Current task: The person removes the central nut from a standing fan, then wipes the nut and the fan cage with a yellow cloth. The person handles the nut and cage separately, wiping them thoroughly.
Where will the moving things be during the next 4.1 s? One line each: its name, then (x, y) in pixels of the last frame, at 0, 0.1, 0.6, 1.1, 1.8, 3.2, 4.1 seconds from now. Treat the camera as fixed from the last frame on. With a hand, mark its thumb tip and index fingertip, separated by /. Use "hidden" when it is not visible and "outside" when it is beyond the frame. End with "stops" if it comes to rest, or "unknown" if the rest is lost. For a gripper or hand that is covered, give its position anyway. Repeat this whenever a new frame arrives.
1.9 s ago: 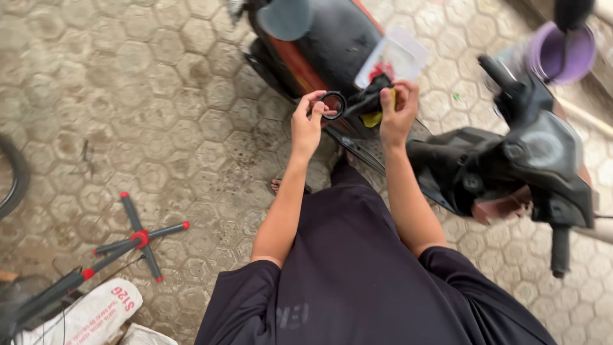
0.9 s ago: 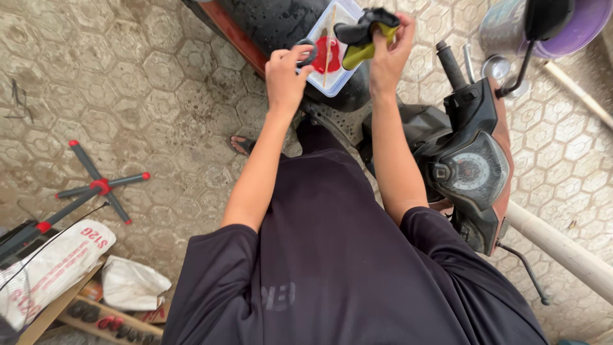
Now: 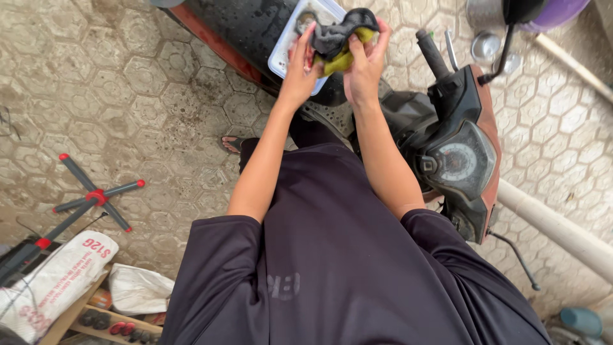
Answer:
yellow and gray cloth: (342, 40) (337, 42) (259, 81) (133, 204) (45, 289) outside outside
left hand: (317, 64)/(315, 29) (317, 63)/(313, 36) (243, 97)/(233, 74) (131, 209)/(122, 199) (63, 318)/(71, 315) outside outside
right hand: (352, 38)/(369, 21) (347, 39)/(362, 23) (255, 91)/(260, 59) (152, 209)/(136, 205) (35, 300)/(49, 289) outside outside

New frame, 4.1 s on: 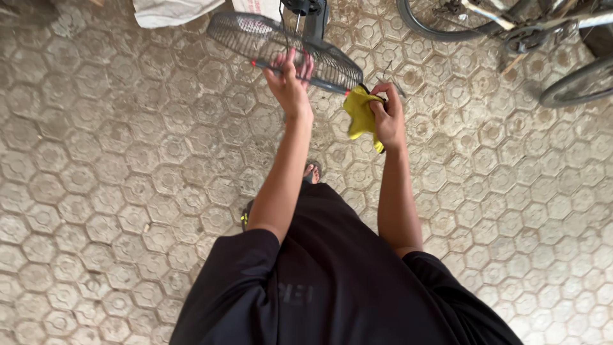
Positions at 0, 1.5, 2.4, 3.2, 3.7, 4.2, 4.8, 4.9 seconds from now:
yellow and gray cloth: (362, 115) (324, 324) (344, 278) (257, 208) (217, 159) (253, 96) (282, 70) (262, 55)
black wire fan cage: (285, 52) (306, 317) (296, 291) (221, 229) (218, 163) (236, 106) (237, 86) (233, 77)
left hand: (289, 63)/(280, 58) (273, 270)/(277, 278) (248, 257)/(255, 264) (189, 206)/(203, 210) (184, 147)/(197, 154) (221, 82)/(233, 93) (212, 48)/(222, 66) (202, 44)/(215, 59)
right hand: (373, 103)/(373, 95) (366, 319)/(397, 344) (366, 266)/(367, 273) (279, 182)/(280, 166) (228, 140)/(227, 124) (254, 92)/(253, 84) (256, 51)/(266, 32) (234, 61)/(244, 33)

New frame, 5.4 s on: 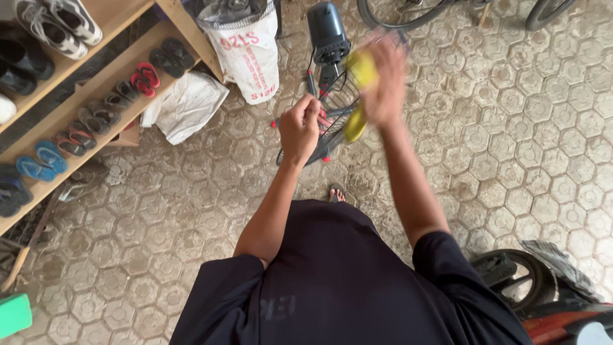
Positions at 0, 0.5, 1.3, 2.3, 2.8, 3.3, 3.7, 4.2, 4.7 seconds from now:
yellow and gray cloth: (360, 88) (375, 81) (369, 74) (369, 65) (342, 110) (355, 110) (364, 114) (447, 105) (464, 84)
black wire fan cage: (340, 105) (336, 107) (340, 111) (342, 105) (353, 108) (342, 124) (354, 123) (409, 121) (436, 96)
left hand: (315, 98)/(322, 109) (312, 103)/(321, 114) (315, 101)/(321, 112) (315, 102)/(320, 106) (317, 101)/(325, 107) (322, 108)/(328, 119) (336, 112)/(336, 109) (394, 109)/(394, 120) (419, 83)/(420, 96)
right hand: (363, 77)/(357, 46) (376, 53)/(377, 33) (381, 58)/(374, 38) (352, 81)/(350, 57) (343, 112)/(349, 82) (367, 91)/(361, 74) (372, 103)/(374, 81) (471, 89)/(469, 69) (472, 76)/(476, 58)

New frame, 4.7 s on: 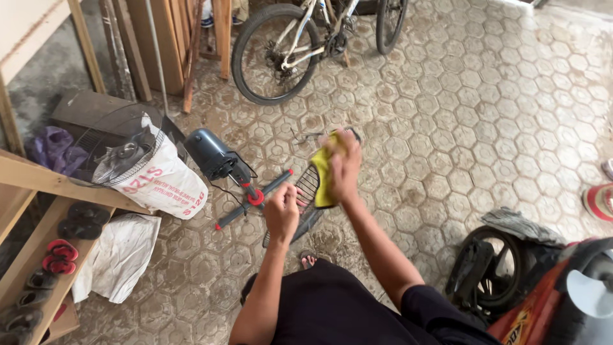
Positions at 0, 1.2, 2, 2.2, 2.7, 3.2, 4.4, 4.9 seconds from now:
yellow and gray cloth: (328, 170) (269, 214) (323, 245) (313, 242) (316, 236) (297, 214) (298, 234) (264, 258)
black wire fan cage: (311, 188) (232, 239) (281, 253) (282, 250) (272, 254) (271, 232) (264, 255) (275, 239)
left hand: (291, 186)/(300, 193) (209, 229)/(216, 239) (249, 249)/(253, 248) (294, 253)/(292, 249) (270, 238)/(276, 237) (243, 224)/(252, 232) (237, 238)/(247, 246) (233, 231)/(244, 237)
right hand: (329, 163)/(326, 145) (254, 218)/(276, 196) (335, 209)/(339, 234) (310, 217)/(319, 240) (291, 237)/(287, 217) (280, 244)/(293, 211) (295, 239)/(297, 209) (261, 249)/(285, 225)

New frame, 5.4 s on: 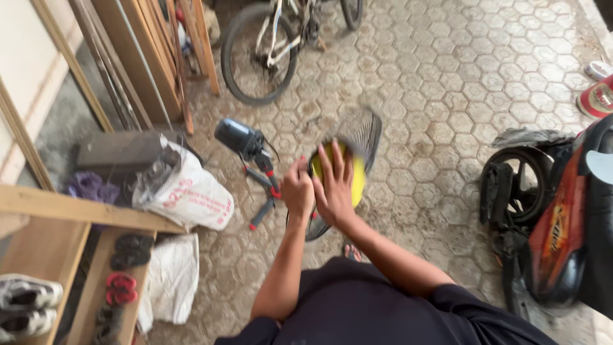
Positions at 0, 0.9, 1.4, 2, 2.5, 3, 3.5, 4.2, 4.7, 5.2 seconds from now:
yellow and gray cloth: (341, 175) (366, 145) (351, 149) (334, 156) (339, 138) (341, 136) (332, 139) (359, 115) (368, 137) (353, 147)
black wire fan cage: (340, 165) (338, 168) (329, 162) (321, 167) (320, 158) (327, 145) (313, 156) (336, 147) (336, 162) (352, 143)
left hand: (303, 160)/(307, 161) (316, 159)/(321, 162) (310, 160)/(313, 168) (305, 160)/(306, 164) (301, 161)/(305, 171) (297, 166)/(304, 178) (292, 168)/(295, 180) (295, 170)/(303, 182) (339, 152)/(336, 157) (322, 139)/(325, 150)
right hand: (322, 171)/(324, 146) (348, 141)/(341, 126) (338, 156)/(337, 137) (334, 147)/(327, 128) (343, 127)/(335, 109) (349, 125)/(348, 104) (336, 128)/(330, 113) (361, 103)/(351, 89) (339, 120)/(342, 127) (356, 147)/(357, 116)

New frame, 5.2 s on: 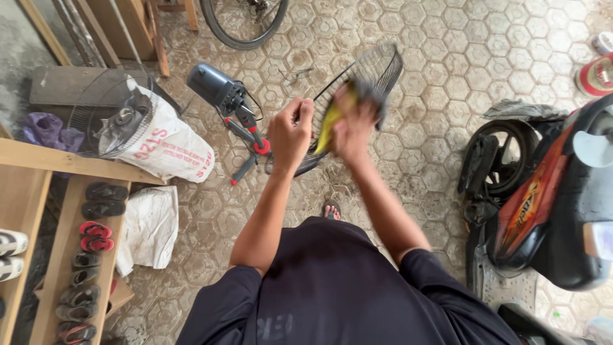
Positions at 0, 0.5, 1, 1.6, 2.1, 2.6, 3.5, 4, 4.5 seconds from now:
yellow and gray cloth: (343, 112) (344, 103) (376, 90) (375, 83) (359, 115) (348, 124) (391, 119) (376, 114) (378, 101)
black wire fan cage: (343, 107) (326, 113) (335, 127) (336, 118) (345, 133) (353, 110) (356, 136) (384, 106) (363, 118)
left hand: (309, 100)/(311, 113) (301, 113)/(306, 119) (305, 125)/(312, 131) (308, 125)/(313, 139) (311, 131)/(315, 146) (305, 125)/(307, 138) (360, 116)/(354, 122) (344, 109)/(345, 118) (337, 119)/(337, 133)
right hand: (347, 112)/(351, 75) (345, 85)/(346, 58) (373, 89)/(368, 64) (365, 87)/(359, 68) (337, 127)/(327, 109) (326, 145)/(325, 114) (376, 77)/(383, 104) (389, 100)/(384, 74) (397, 71)/(391, 53)

